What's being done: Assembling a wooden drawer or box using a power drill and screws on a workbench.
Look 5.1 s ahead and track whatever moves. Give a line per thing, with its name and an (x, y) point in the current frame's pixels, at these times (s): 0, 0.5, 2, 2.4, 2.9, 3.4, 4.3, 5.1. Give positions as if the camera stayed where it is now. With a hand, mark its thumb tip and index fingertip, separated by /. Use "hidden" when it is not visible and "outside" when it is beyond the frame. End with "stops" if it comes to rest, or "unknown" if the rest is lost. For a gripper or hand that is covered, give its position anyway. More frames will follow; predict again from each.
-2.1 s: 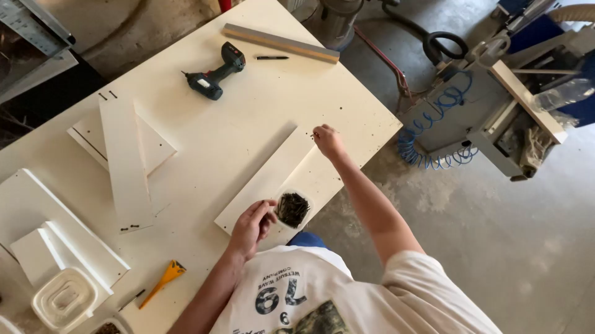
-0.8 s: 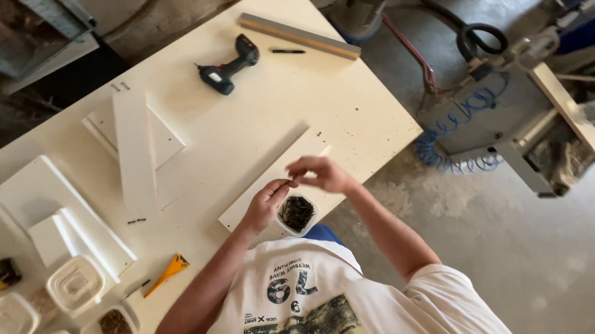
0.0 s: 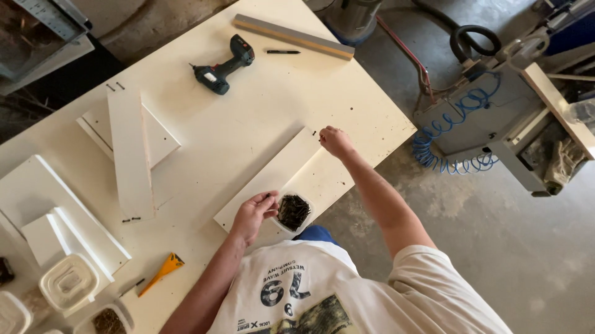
plastic tub of black screws: (293, 212) (293, 212) (293, 212) (293, 212) (293, 212) (293, 212) (293, 212) (237, 194)
black screw: hidden hidden hidden hidden (255, 255) (229, 241) (229, 236) (230, 236)
left hand: (271, 199)/(275, 194) (270, 194)/(267, 188) (177, 257)/(174, 253) (185, 251)/(185, 248) (259, 243)/(255, 242) (237, 256)/(237, 257) (253, 255)/(254, 258) (221, 214)/(220, 212)
right hand: (321, 140)/(321, 137) (322, 142)/(326, 143) (227, 225)/(231, 222) (214, 230)/(229, 225) (257, 257)/(257, 250) (235, 237)/(238, 237) (228, 236)/(236, 232) (291, 211)/(296, 210)

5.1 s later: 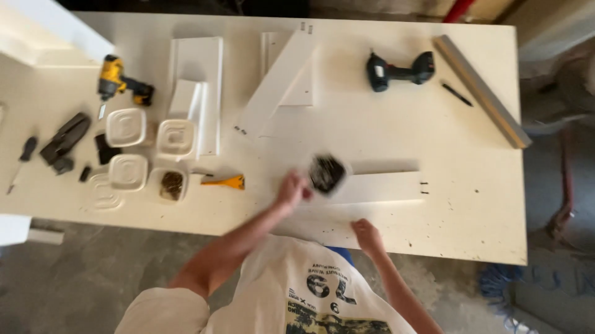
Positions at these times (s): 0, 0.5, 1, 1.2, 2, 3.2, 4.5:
plastic tub of black screws: (326, 174) (242, 80) (235, 80) stops
lidded plastic container: (176, 138) (176, 138) (176, 138) (181, 136) (137, 130) (126, 130) (126, 130)
short plain white board: (183, 100) (183, 100) (183, 100) (183, 100) (183, 100) (183, 97) (319, 126)
short grooved white board with holes: (199, 111) (199, 111) (199, 111) (199, 111) (199, 111) (199, 108) (330, 141)
left hand: (304, 179)/(304, 177) (229, 93)/(230, 90) (236, 97)/(232, 102) (170, 124)/(162, 112) (113, 129)/(117, 133) (199, 133)/(171, 104) (340, 205)/(350, 175)
right hand: (350, 222)/(353, 225) (329, 221)/(337, 224) (327, 221)/(338, 226) (329, 220)/(338, 228) (324, 219)/(332, 229) (326, 220)/(336, 226) (362, 228)/(365, 229)

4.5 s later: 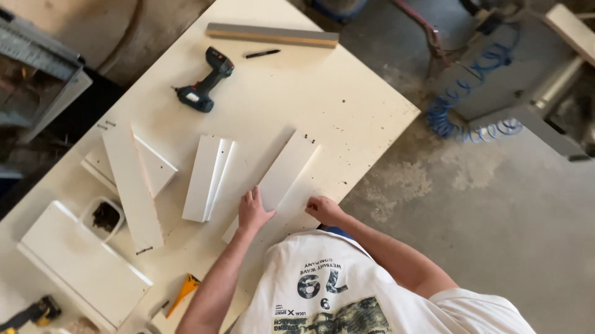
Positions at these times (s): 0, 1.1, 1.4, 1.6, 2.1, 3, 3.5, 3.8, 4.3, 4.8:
long white board with end screws: (276, 184) (317, 176) (316, 179) stops
short plain white board: (201, 178) (201, 178) (201, 178) (201, 178) (207, 180) (205, 233) stops
short grooved white board with holes: (221, 178) (221, 178) (221, 178) (221, 178) (198, 170) (206, 174) (230, 171) (257, 199) (226, 229) (197, 315)
left hand: (275, 213)/(256, 187) (310, 188)/(306, 184) (320, 191)/(307, 185) (271, 178)/(259, 173) (214, 193)/(196, 185) (218, 183)/(190, 170) (239, 188)/(206, 162) (267, 220)/(224, 192) (220, 231)/(218, 240) (196, 313)/(207, 317)
right hand: (305, 210)/(308, 208) (335, 228)/(335, 223) (334, 223)/(334, 219) (335, 221)/(337, 218) (339, 221)/(340, 220) (336, 225)/(336, 224) (305, 212)/(305, 215) (257, 208)/(261, 205) (230, 227)/(237, 221) (198, 306)/(202, 294)

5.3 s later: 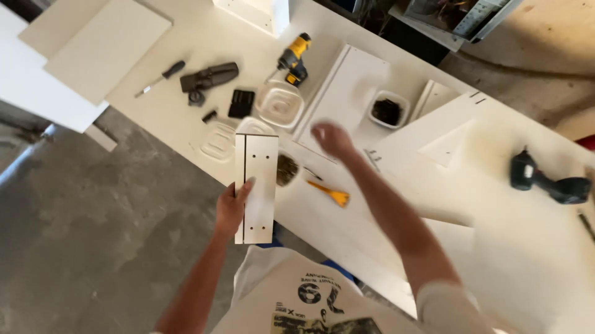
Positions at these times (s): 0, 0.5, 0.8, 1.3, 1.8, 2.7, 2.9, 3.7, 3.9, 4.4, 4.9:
short grooved white board with holes: (256, 188) (202, 169) (232, 145) (326, 132) (337, 118) (341, 111) stops
yellow and black impact driver: (294, 58) (296, 64) (323, 67) (360, 227) (361, 225) (362, 222) (361, 220) stops
screwdriver bit with holder: (313, 173) (313, 173) (313, 173) (313, 173) (313, 173) (313, 173) (313, 173) (325, 165) (328, 163) (367, 193) (361, 196)
metal drill bit: (271, 76) (276, 81) (307, 37) (384, 197) (373, 193) (371, 202) (372, 185) (333, 159) hidden hidden hidden
left hand: (248, 183)/(246, 191) (200, 165)/(198, 174) (232, 143)/(227, 150) (330, 125)/(319, 121) (338, 112)/(325, 103) (367, 207)/(373, 210) (375, 184)/(376, 193) (331, 171)/(326, 173) (319, 172)/(314, 173) (364, 189)/(366, 194) (364, 198)/(359, 199)
right hand: (313, 129)/(313, 128) (300, 61)/(290, 54) (321, 83)/(333, 58) (351, 217)/(371, 223) (351, 218)/(368, 222) (352, 218)/(370, 221) (352, 218)/(368, 219) (351, 216)/(369, 218) (352, 217)/(369, 215) (348, 220)/(364, 214) (347, 220)/(364, 214)

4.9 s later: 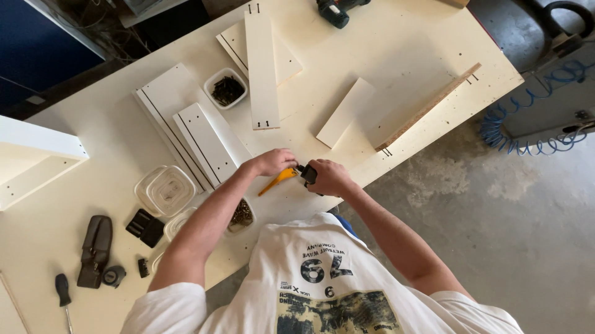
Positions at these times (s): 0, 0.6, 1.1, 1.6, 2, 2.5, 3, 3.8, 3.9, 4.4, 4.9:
short grooved white board with holes: (205, 145) (205, 145) (205, 145) (205, 145) (205, 145) (205, 145) (205, 140) (385, 104) (403, 98) (424, 53) (445, 18)
yellow and black impact driver: (311, 175) (311, 174) (316, 179) (323, 180) (321, 178) (332, 176) (344, 184) (529, 63) (528, 57) (512, 56) (518, 57)
screwdriver bit with holder: (294, 167) (294, 162) (299, 165) (310, 162) (321, 148) (321, 152) (347, 151) (537, 28) (532, 22) (506, 26) (506, 22)
left hand: (297, 164)/(296, 168) (302, 168)/(304, 166) (308, 177)/(311, 169) (311, 153)/(312, 148) (324, 149)/(322, 149) (243, 140)/(210, 137) (219, 144)/(188, 145) (362, 111)/(392, 103) (384, 108)/(409, 99) (424, 60)/(408, 43) (441, 27)/(446, 25)
right hand: (309, 188)/(310, 170) (309, 187)/(311, 169) (315, 191)/(316, 173) (322, 191)/(326, 170) (322, 188)/(327, 166) (324, 187)/(335, 169) (341, 189)/(352, 176) (527, 60)/(541, 55) (528, 52)/(537, 47) (509, 55)/(519, 44) (513, 63)/(520, 63)

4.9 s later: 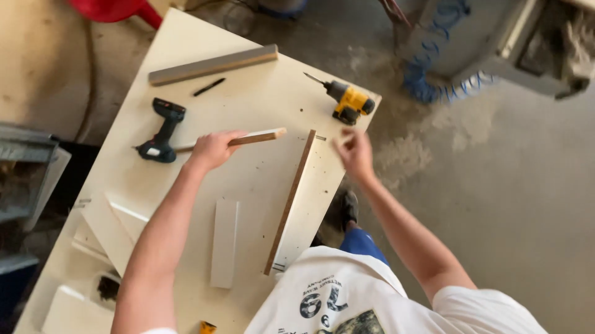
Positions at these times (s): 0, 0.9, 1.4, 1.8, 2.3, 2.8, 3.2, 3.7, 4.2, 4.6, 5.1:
long white board with end screws: (292, 202) (291, 219) (291, 219) (290, 220) (291, 219) (292, 218) (292, 219) (293, 214) (295, 211) stops
short grooved white board with holes: (232, 140) (274, 131) (279, 127) (280, 128) (283, 125) (283, 125) (284, 126) (284, 125) (287, 123) (291, 122) (291, 121)
yellow and black impact driver: (351, 100) (351, 100) (351, 100) (351, 100) (351, 100) (351, 100) (351, 100) (351, 100) (387, 173) (377, 188) (376, 189)
screwdriver bit with holder: (314, 79) (314, 79) (314, 79) (314, 79) (314, 79) (314, 79) (314, 79) (314, 79) (354, 145) (345, 163) (344, 163)
left hand: (239, 144)/(246, 134) (278, 140)/(288, 138) (310, 150)/(323, 151) (312, 148)/(316, 153) (323, 154)/(323, 151) (321, 161)/(320, 151) stops
right hand: (329, 140)/(340, 131) (298, 192)/(321, 167) (300, 187)/(319, 166) (299, 189)/(319, 167) (299, 189)/(320, 167) (299, 190)/(320, 167) (299, 190)/(319, 168) (344, 117)/(365, 92) (371, 175)/(373, 185) (362, 189)/(366, 202) (362, 189)/(367, 202)

